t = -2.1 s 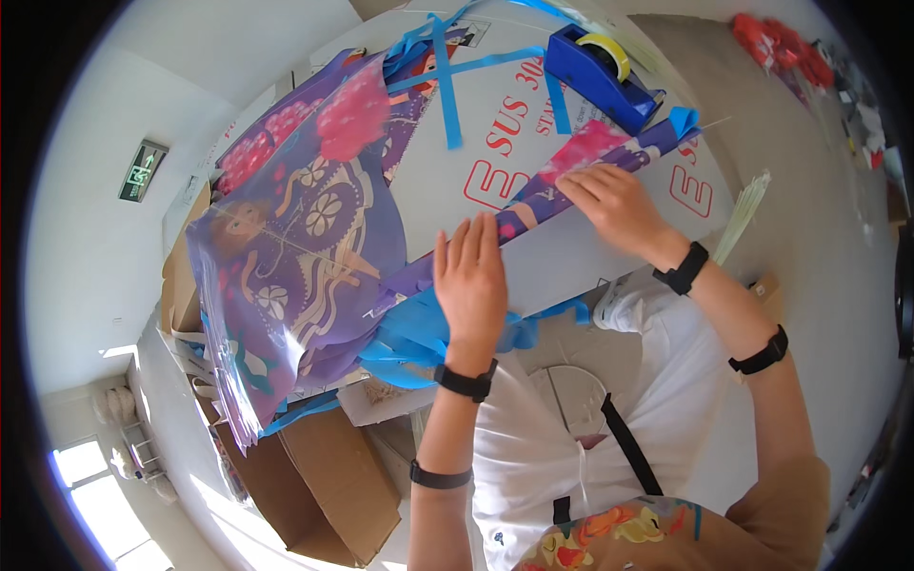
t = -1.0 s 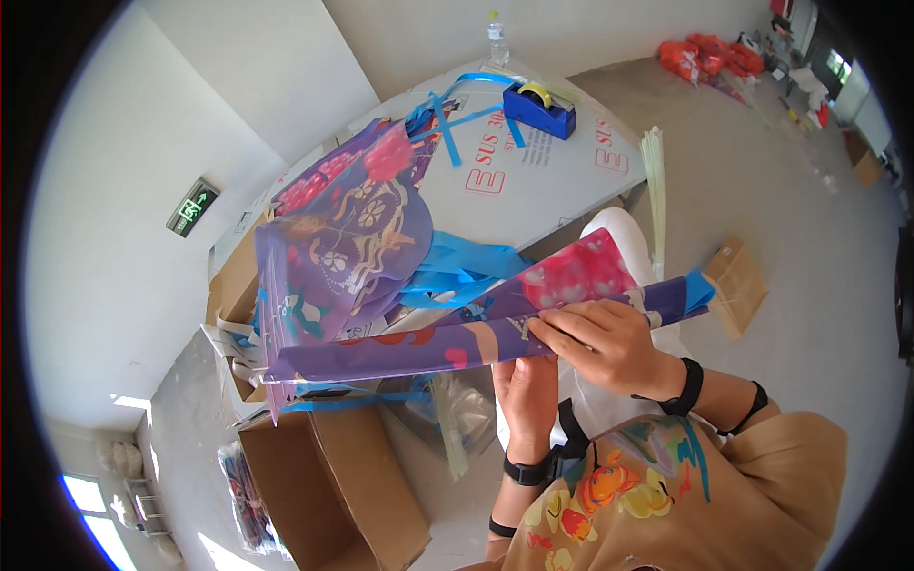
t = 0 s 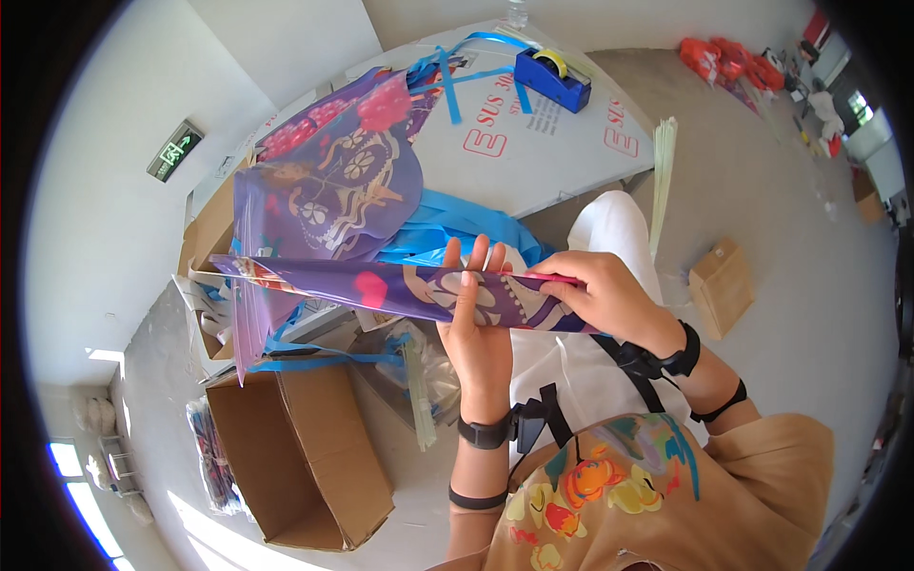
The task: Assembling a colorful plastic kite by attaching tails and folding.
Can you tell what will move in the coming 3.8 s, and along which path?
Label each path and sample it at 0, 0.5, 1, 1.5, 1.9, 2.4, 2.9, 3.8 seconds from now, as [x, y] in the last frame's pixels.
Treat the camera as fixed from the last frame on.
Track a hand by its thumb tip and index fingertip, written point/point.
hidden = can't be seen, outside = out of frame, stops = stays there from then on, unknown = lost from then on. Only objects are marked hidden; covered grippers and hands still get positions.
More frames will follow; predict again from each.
rolled purple princess kite: [436, 291] [434, 279] [484, 243] [570, 219] [563, 232] [571, 236] [551, 201] [585, 110]
clear plastic sleeve: hidden hidden hidden hidden hidden [445, 374] [363, 369] [552, 193]
left hand: [461, 275]/[448, 242] [471, 265]/[460, 246] [330, 376]/[334, 370] [466, 372]/[464, 366] [465, 386]/[462, 389] [458, 380]/[459, 380] [343, 383]/[349, 387] [582, 272]/[575, 261]
right hand: [537, 295]/[537, 273] [548, 326]/[533, 324] [603, 251]/[602, 246] [664, 296]/[670, 299] [652, 291]/[664, 289] [659, 296]/[670, 295] [641, 283]/[643, 281] [616, 171]/[600, 178]

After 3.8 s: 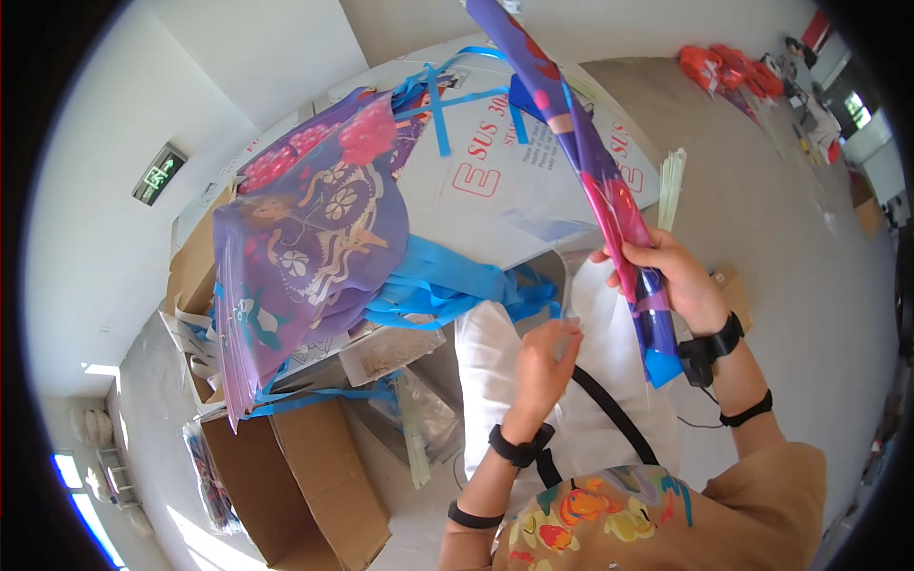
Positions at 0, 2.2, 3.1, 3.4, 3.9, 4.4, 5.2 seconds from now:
rolled purple princess kite: [593, 164] [618, 350] [612, 346] [610, 339] [608, 325] [577, 184] [532, 243]
clear plastic sleeve: [550, 250] [526, 217] [524, 219] [526, 219] [535, 215] [531, 128] [532, 243]
left hand: [580, 338]/[572, 326] [512, 252]/[504, 225] [519, 260]/[519, 260] [536, 263]/[535, 266] [554, 258]/[558, 261] [611, 294]/[596, 267] [545, 317]/[542, 320]
right hand: [625, 243]/[606, 245] [699, 446]/[689, 450] [682, 440]/[672, 444] [681, 437]/[671, 446] [670, 427]/[656, 437] [616, 279]/[587, 270] [564, 318]/[558, 307]

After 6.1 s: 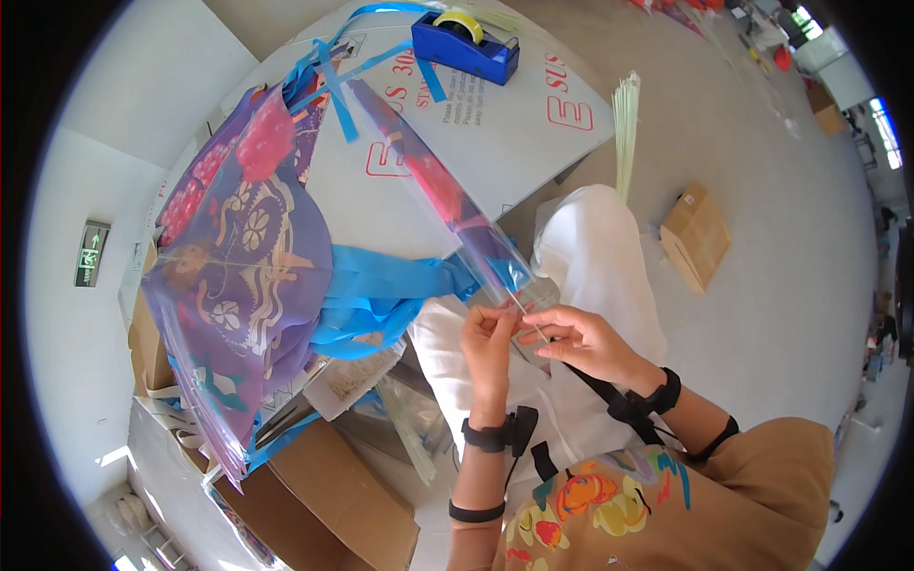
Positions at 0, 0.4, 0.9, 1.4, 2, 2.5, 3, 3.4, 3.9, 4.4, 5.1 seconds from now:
rolled purple princess kite: [436, 186] [409, 172] [400, 192] [402, 193] [396, 194] [392, 187] [397, 184] [404, 190] [419, 198] [337, 308] outside
clear plastic sleeve: [446, 204] [426, 197] [413, 217] [415, 217] [410, 217] [407, 210] [414, 208] [419, 214] [433, 213] [347, 320] outside
left hand: [511, 311]/[509, 317] [502, 331]/[499, 337] [500, 352]/[493, 349] [502, 350]/[490, 350] [473, 427]/[462, 428] [469, 378]/[445, 359] [485, 364]/[474, 362] [481, 355]/[480, 365] [519, 328]/[521, 339] [478, 448]/[465, 424] outside
right hand: [538, 348]/[535, 322] [522, 298]/[518, 281] [497, 335]/[492, 343] [499, 333]/[482, 319] [493, 297]/[488, 292] [513, 316]/[502, 315] [541, 324]/[541, 315] [525, 322]/[546, 316] [533, 320]/[527, 298] [451, 444]/[408, 415] [502, 383]/[477, 351]

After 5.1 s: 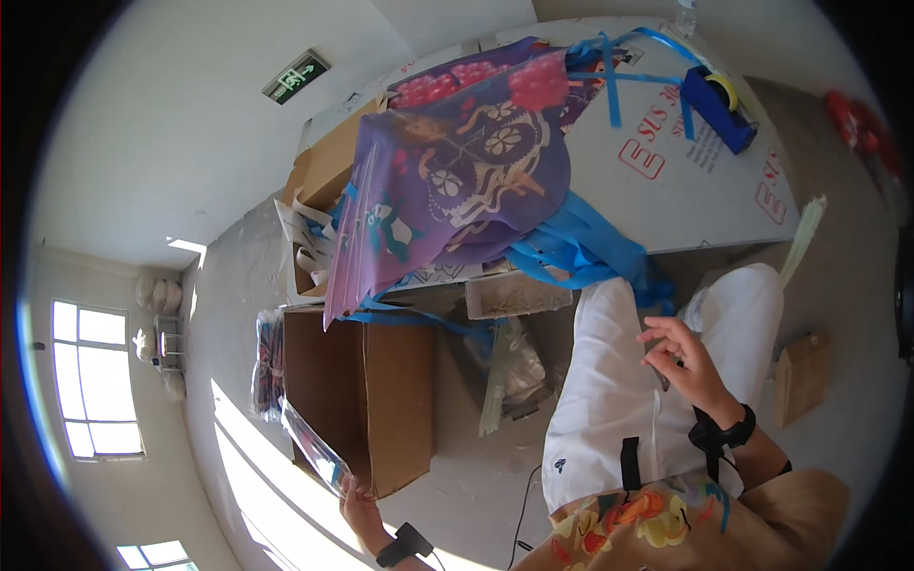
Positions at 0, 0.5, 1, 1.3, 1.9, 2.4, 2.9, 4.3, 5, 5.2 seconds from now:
rolled purple princess kite: [316, 450] [370, 459] [370, 459] hidden hidden hidden hidden hidden hidden hidden
clear plastic sleeve: [316, 450] [370, 459] [370, 459] hidden hidden hidden hidden hidden hidden hidden
purple princess kite with blue tails: [464, 164] [464, 164] [460, 166] [464, 161] [550, 168] [708, 285] [685, 227] [677, 227] [656, 205] [658, 195]
left hand: [350, 482]/[346, 477] [399, 526]/[397, 525] [367, 272]/[348, 282] [363, 256]/[355, 263] [713, 360]/[704, 317] [703, 117]/[676, 39] [652, 48]/[633, 59] [667, 137]/[681, 129] [503, 42]/[513, 34] [520, 55]/[525, 53]
right hand: [652, 358]/[648, 323] [686, 347]/[688, 320] [689, 360]/[692, 330] [698, 360]/[703, 330] [657, 258]/[651, 214] [859, 392]/[854, 362] [884, 233]/[896, 217] [809, 253]/[815, 245] [845, 275]/[843, 266] [851, 252]/[857, 231]

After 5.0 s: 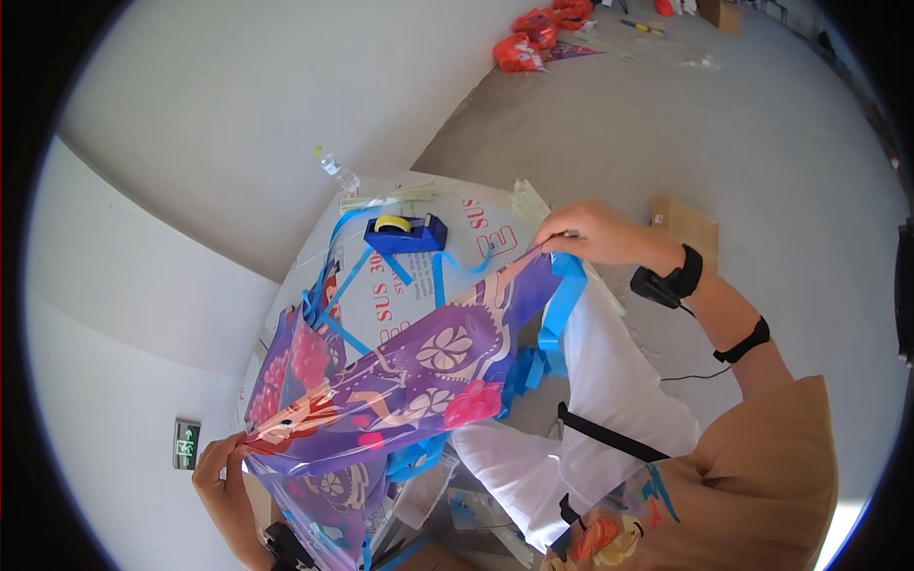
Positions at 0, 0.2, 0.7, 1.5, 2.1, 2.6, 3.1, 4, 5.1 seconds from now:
purple princess kite with blue tails: [414, 378] [406, 366] [393, 361] [240, 212] [417, 304] [419, 312] [419, 314] [427, 318] [423, 311]
left hand: [237, 448]/[236, 438] [249, 442]/[250, 434] [279, 403]/[280, 390] [149, 318]/[144, 312] [414, 417]/[410, 412] [409, 437]/[401, 433] [406, 424]/[403, 421] [423, 434]/[415, 433] [436, 414]/[430, 411]
right hand: [550, 249]/[544, 245] [533, 231]/[519, 211] [462, 270]/[457, 263] unknown

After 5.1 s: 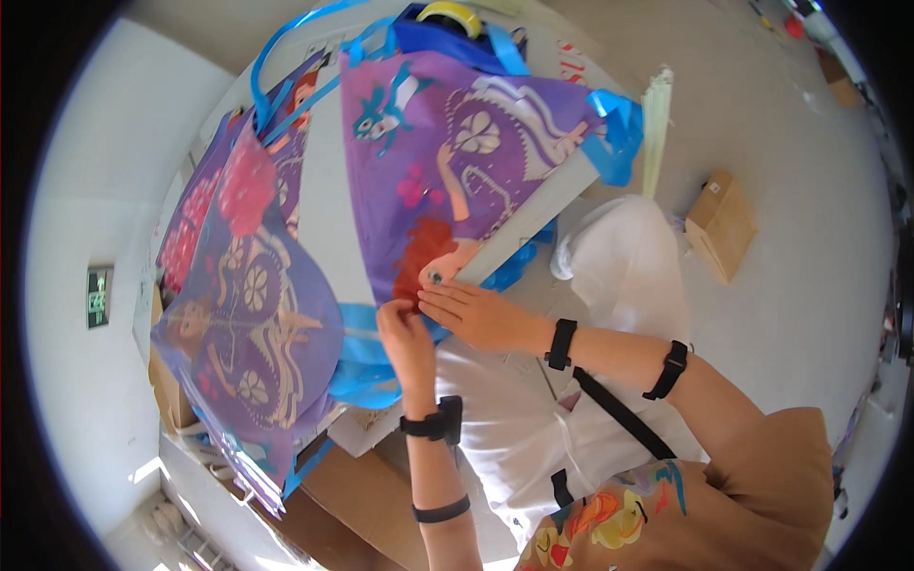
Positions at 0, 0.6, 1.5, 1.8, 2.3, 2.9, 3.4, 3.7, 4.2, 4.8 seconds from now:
purple princess kite with blue tails: [443, 157] [463, 145] [459, 145] [460, 143] [468, 134] [466, 136] [449, 134] [444, 139] [442, 153] [427, 155]
left hand: [414, 313]/[408, 306] [501, 190]/[484, 164] [519, 210]/[497, 186] [517, 210]/[503, 195] [522, 204]/[505, 189] [524, 200]/[500, 182] [466, 224]/[441, 209] [463, 232]/[437, 214] [459, 228]/[432, 207] [492, 225]/[453, 191]
right hand: [452, 320]/[431, 297] [556, 166]/[549, 152] [582, 117]/[580, 117] [580, 96]/[582, 95] outside unknown

